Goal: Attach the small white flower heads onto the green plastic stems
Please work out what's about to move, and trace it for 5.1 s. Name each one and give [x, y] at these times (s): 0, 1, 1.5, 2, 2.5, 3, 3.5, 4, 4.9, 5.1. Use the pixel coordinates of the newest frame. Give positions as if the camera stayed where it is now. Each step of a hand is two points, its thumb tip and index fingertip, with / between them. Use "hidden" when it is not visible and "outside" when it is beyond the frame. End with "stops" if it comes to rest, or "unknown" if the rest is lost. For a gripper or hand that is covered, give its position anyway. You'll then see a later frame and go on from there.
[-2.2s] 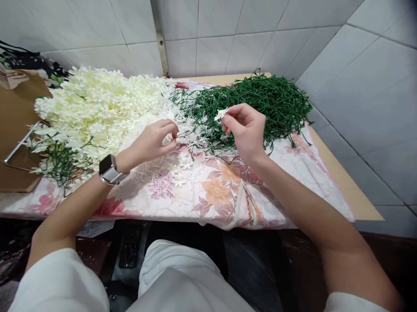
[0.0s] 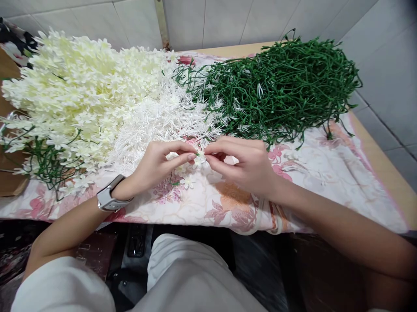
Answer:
short green plastic stem: [197, 154] [197, 159] [195, 162] [196, 163] [195, 155] [196, 157] [197, 163] [197, 161] hidden hidden
left hand: [197, 157]/[198, 156] [192, 161]/[195, 162] [193, 164]/[194, 164] [195, 165]/[196, 166] [193, 159]/[194, 156] [193, 161]/[195, 159] [194, 165]/[196, 168] [192, 165]/[196, 168] [176, 150]/[178, 152] [176, 151]/[181, 143]
right hand: [209, 155]/[203, 160] [206, 161]/[203, 161] [202, 164]/[200, 164] [201, 164]/[200, 165] [201, 156]/[201, 157] [202, 159]/[202, 161] [202, 164]/[200, 167] [200, 164]/[200, 168] [203, 162]/[202, 163] [204, 164]/[204, 167]

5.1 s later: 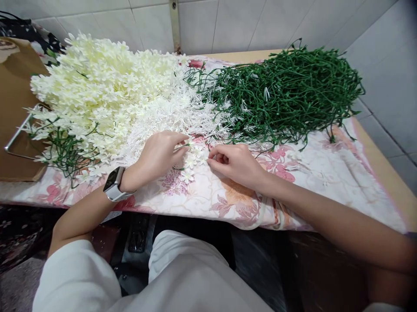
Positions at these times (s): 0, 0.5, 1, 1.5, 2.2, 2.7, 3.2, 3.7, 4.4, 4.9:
small white flower head: hidden [198, 149] [195, 144] [203, 147] [205, 151] [204, 156] [205, 151] [208, 158] [210, 154] [208, 154]
white spiky plastic stamen: hidden hidden hidden [213, 142] [210, 146] [216, 143] [216, 148] [212, 152] stops
left hand: [186, 146]/[190, 139] [202, 148]/[203, 142] [193, 137]/[196, 130] [198, 148]/[203, 136] [200, 155]/[209, 153] [199, 153]/[204, 154] [205, 149]/[204, 144] [208, 155]/[207, 147] [209, 157]/[210, 152] [206, 157]/[209, 153]
right hand: [211, 160]/[211, 163] [221, 137]/[217, 139] [219, 138]/[217, 142] [222, 143]/[219, 142] [218, 150]/[212, 149] [219, 140]/[223, 140] [219, 147]/[222, 143] [213, 159]/[212, 161] [215, 156]/[212, 158] [216, 156]/[209, 155]

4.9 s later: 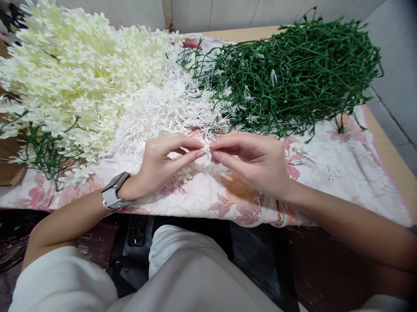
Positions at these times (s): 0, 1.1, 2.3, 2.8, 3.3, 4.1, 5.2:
small white flower head: [206, 152] [205, 151] [214, 137] [203, 151] [206, 151] [203, 154] [203, 162]
short green plastic stem: hidden hidden hidden [195, 152] [200, 154] [203, 155] [202, 161]
white spiky plastic stamen: [207, 148] [206, 147] [216, 133] [206, 151] [208, 150] [205, 152] [204, 160]
left hand: [203, 155]/[207, 149] [201, 151]/[202, 151] [179, 167]/[175, 170] [191, 153]/[193, 155] [194, 155]/[196, 156] [197, 157]/[198, 157] [201, 163]/[199, 165]
right hand: [216, 153]/[207, 153] [212, 149]/[211, 148] [214, 139]/[218, 140] [212, 155]/[206, 158] [213, 152]/[207, 156] [208, 157]/[202, 159] [206, 160]/[200, 164]

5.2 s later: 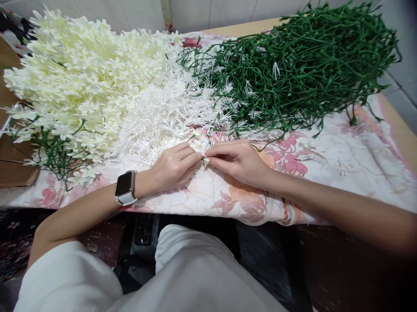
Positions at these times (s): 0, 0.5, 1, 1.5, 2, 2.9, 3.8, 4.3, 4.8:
small white flower head: [205, 159] [175, 106] outside hidden hidden hidden hidden hidden hidden
short green plastic stem: [203, 159] [170, 104] outside hidden hidden hidden hidden hidden hidden
white spiky plastic stamen: [206, 158] [177, 106] outside hidden hidden hidden hidden hidden hidden
small white flower head: hidden hidden hidden hidden hidden [200, 149] [189, 133] [192, 137] [201, 151]
white spiky plastic stamen: hidden hidden hidden hidden hidden hidden hidden [212, 142] [206, 151]
left hand: [202, 161]/[201, 163] [170, 110]/[170, 110] outside [93, 115]/[89, 97] [192, 154]/[196, 151] [198, 147]/[197, 146] [187, 133]/[186, 130] [190, 137]/[189, 134] [200, 150]/[200, 147]
right hand: [208, 158]/[202, 162] [224, 127]/[218, 135] [218, 135]/[214, 142] [215, 139]/[211, 146] [224, 127]/[221, 135] [214, 139]/[218, 131] [225, 126]/[221, 129] [217, 139]/[215, 143] [212, 150]/[209, 155]

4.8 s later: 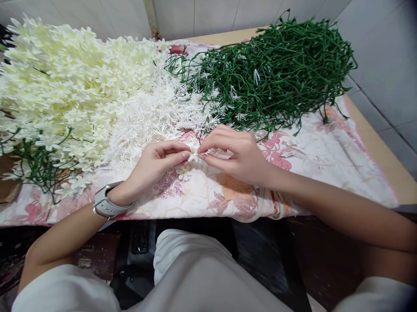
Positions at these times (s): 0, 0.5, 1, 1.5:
left hand: [192, 154]/[192, 150] [193, 156]/[192, 143] [192, 162]/[195, 161] [190, 159]/[190, 158]

